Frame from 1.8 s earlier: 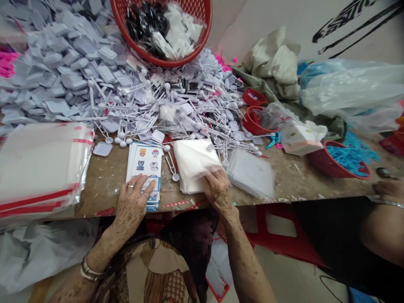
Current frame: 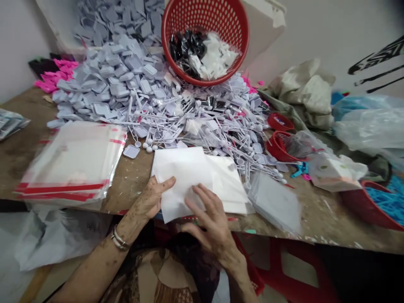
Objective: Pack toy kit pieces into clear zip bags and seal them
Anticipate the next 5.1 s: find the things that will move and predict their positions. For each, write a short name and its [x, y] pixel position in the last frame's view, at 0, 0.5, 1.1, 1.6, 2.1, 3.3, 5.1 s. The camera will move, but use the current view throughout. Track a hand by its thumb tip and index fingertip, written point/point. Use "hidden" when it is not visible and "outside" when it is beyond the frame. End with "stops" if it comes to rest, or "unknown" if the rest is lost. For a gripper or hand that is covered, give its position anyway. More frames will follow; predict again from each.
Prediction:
white paper sheet: [183, 182] [198, 195] [202, 202] [192, 185] [194, 198] hidden [198, 193]
white paper sheet: hidden [236, 176] [222, 171] [249, 197] [263, 169] [257, 166] [258, 191]
left hand: [180, 178]/[179, 171] [188, 180]/[192, 175] [189, 176]/[191, 170] [184, 172]/[184, 166] [184, 176]/[179, 170] unknown
right hand: [189, 217]/[187, 199] [219, 192]/[215, 189] [220, 199]/[219, 200] [262, 193]/[262, 200] [280, 165]/[277, 166] [274, 161]/[274, 163] [284, 185]/[279, 185]

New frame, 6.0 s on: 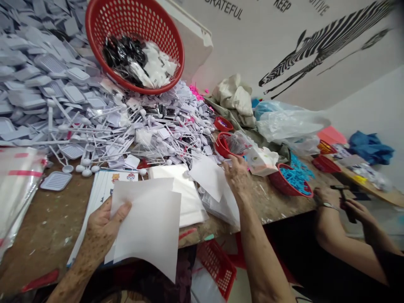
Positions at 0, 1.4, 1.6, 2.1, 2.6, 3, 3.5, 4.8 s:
white paper sheet: [146, 224] [122, 193] [125, 191] [115, 199] [114, 201] [114, 199] [115, 200] [112, 208]
small blue-bordered label card: hidden [108, 228] [108, 228] [110, 228] [114, 228] [113, 227] [131, 213] [128, 217]
clear bag with red seal strip: [14, 194] [14, 194] [14, 194] [14, 194] [14, 194] [14, 194] [14, 194] [30, 193]
left hand: [130, 202]/[127, 194] [96, 197]/[100, 189] [99, 189]/[104, 185] [104, 227]/[103, 214] [109, 220]/[108, 217] [103, 235]/[105, 231] [124, 235]/[125, 231] outside
right hand: [224, 161]/[223, 158] [131, 196]/[134, 191] [138, 196]/[138, 195] [134, 207]/[137, 211] [126, 225]/[129, 205] [120, 233]/[113, 228] [128, 224]/[124, 223] [114, 223]/[126, 216]

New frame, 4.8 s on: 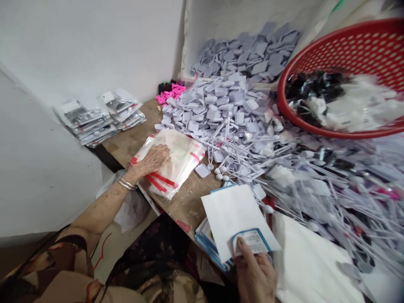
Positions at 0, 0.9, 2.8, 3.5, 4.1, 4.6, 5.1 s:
white paper sheet: [235, 219] [164, 264] [215, 275] [237, 267] [225, 269] [260, 289] [271, 256]
small blue-bordered label card: [251, 242] [182, 263] hidden hidden [260, 295] outside [280, 279]
clear bag with red seal strip: [169, 159] [187, 186] [245, 243] [278, 245] [246, 232] [240, 217] [247, 223]
left hand: [168, 158]/[167, 157] [197, 171]/[192, 168] [237, 220]/[268, 230] [273, 226]/[277, 227] [225, 213]/[255, 206] [219, 214]/[253, 210] [225, 224]/[255, 216]
right hand: [239, 236]/[240, 235] [203, 260]/[177, 250] [265, 293]/[241, 273] [276, 278]/[261, 252] [261, 290]/[245, 271] outside/[276, 285] [276, 273]/[271, 261]

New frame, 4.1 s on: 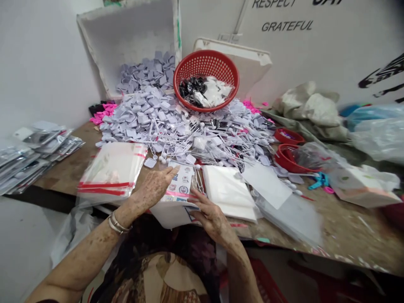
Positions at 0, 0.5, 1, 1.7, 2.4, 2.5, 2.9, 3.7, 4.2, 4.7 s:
white paper sheet: [173, 215] [198, 213] [198, 192] [197, 190] [196, 168] [194, 166] [201, 163] [186, 163] [188, 163] [190, 164]
small blue-bordered label card: [193, 214] [217, 210] [205, 201] [200, 193] [205, 183] [202, 181] [205, 179] [191, 178] [193, 176] [194, 176]
clear bag with red seal strip: [175, 183] [174, 180] [181, 182] [182, 181] [191, 171] [191, 169] [200, 163] [188, 168] [190, 168] [192, 169]
left hand: [165, 182]/[179, 168] [165, 186]/[182, 171] [173, 191]/[186, 175] [181, 192]/[196, 175] [194, 194]/[205, 186] [195, 194]/[205, 186] [187, 181]/[187, 169] [181, 168]/[166, 153] [181, 169]/[168, 157] [186, 182]/[171, 166]
right hand: [192, 211]/[185, 208] [212, 208]/[207, 207] [200, 198]/[201, 196] [195, 197]/[192, 195] [193, 183]/[190, 177] [191, 182]/[189, 176] [200, 176]/[201, 171] [186, 177]/[188, 173] [186, 176]/[191, 172] [189, 174]/[192, 171]

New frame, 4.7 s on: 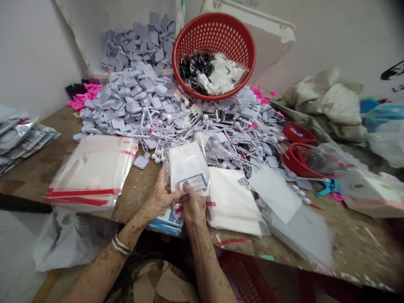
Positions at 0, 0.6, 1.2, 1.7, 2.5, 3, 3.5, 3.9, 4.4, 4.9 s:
white paper sheet: [189, 167] [181, 169] [175, 180] [168, 177] [170, 181] stops
small blue-bordered label card: [193, 183] [188, 184] [180, 194] [173, 191] [173, 197] stops
clear bag with red seal strip: [190, 173] [183, 175] [178, 186] [170, 183] [170, 186] [170, 186] [170, 185] [171, 188] [174, 189] [173, 194]
translucent plastic mesh sheet: [303, 232] [303, 232] [303, 232] [303, 232] [303, 232] [307, 229] outside [189, 254] [193, 239] [192, 243]
left hand: [182, 191]/[165, 167] [182, 193]/[170, 174] [173, 202]/[165, 184] [162, 207]/[167, 189] [166, 197]/[165, 190] unknown
right hand: [186, 181]/[191, 177] [186, 189]/[186, 196] [179, 202]/[177, 205] [177, 208]/[167, 196] [341, 256]/[345, 261] [357, 253]/[356, 260] outside [218, 225]/[217, 229] [223, 239]/[222, 238] [220, 242]/[222, 240]

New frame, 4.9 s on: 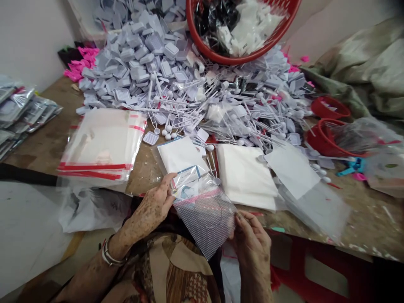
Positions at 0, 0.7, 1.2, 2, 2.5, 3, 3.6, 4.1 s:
translucent plastic mesh sheet: [206, 215] [203, 206] [200, 201] [194, 195] [191, 183] [195, 177] [188, 165] [188, 165]
left hand: [171, 195]/[177, 175] [172, 199]/[177, 174] [171, 192]/[176, 175] [173, 152]/[172, 142] [178, 156]/[176, 144] [197, 198]/[195, 160] [191, 186]/[196, 165] [190, 181]/[194, 169]
right hand: [236, 215]/[236, 213] [232, 209]/[233, 211] [226, 208]/[228, 208] [224, 201]/[226, 197] [211, 192]/[219, 185] [209, 193]/[213, 183] [191, 215]/[182, 206] [201, 210]/[191, 201]

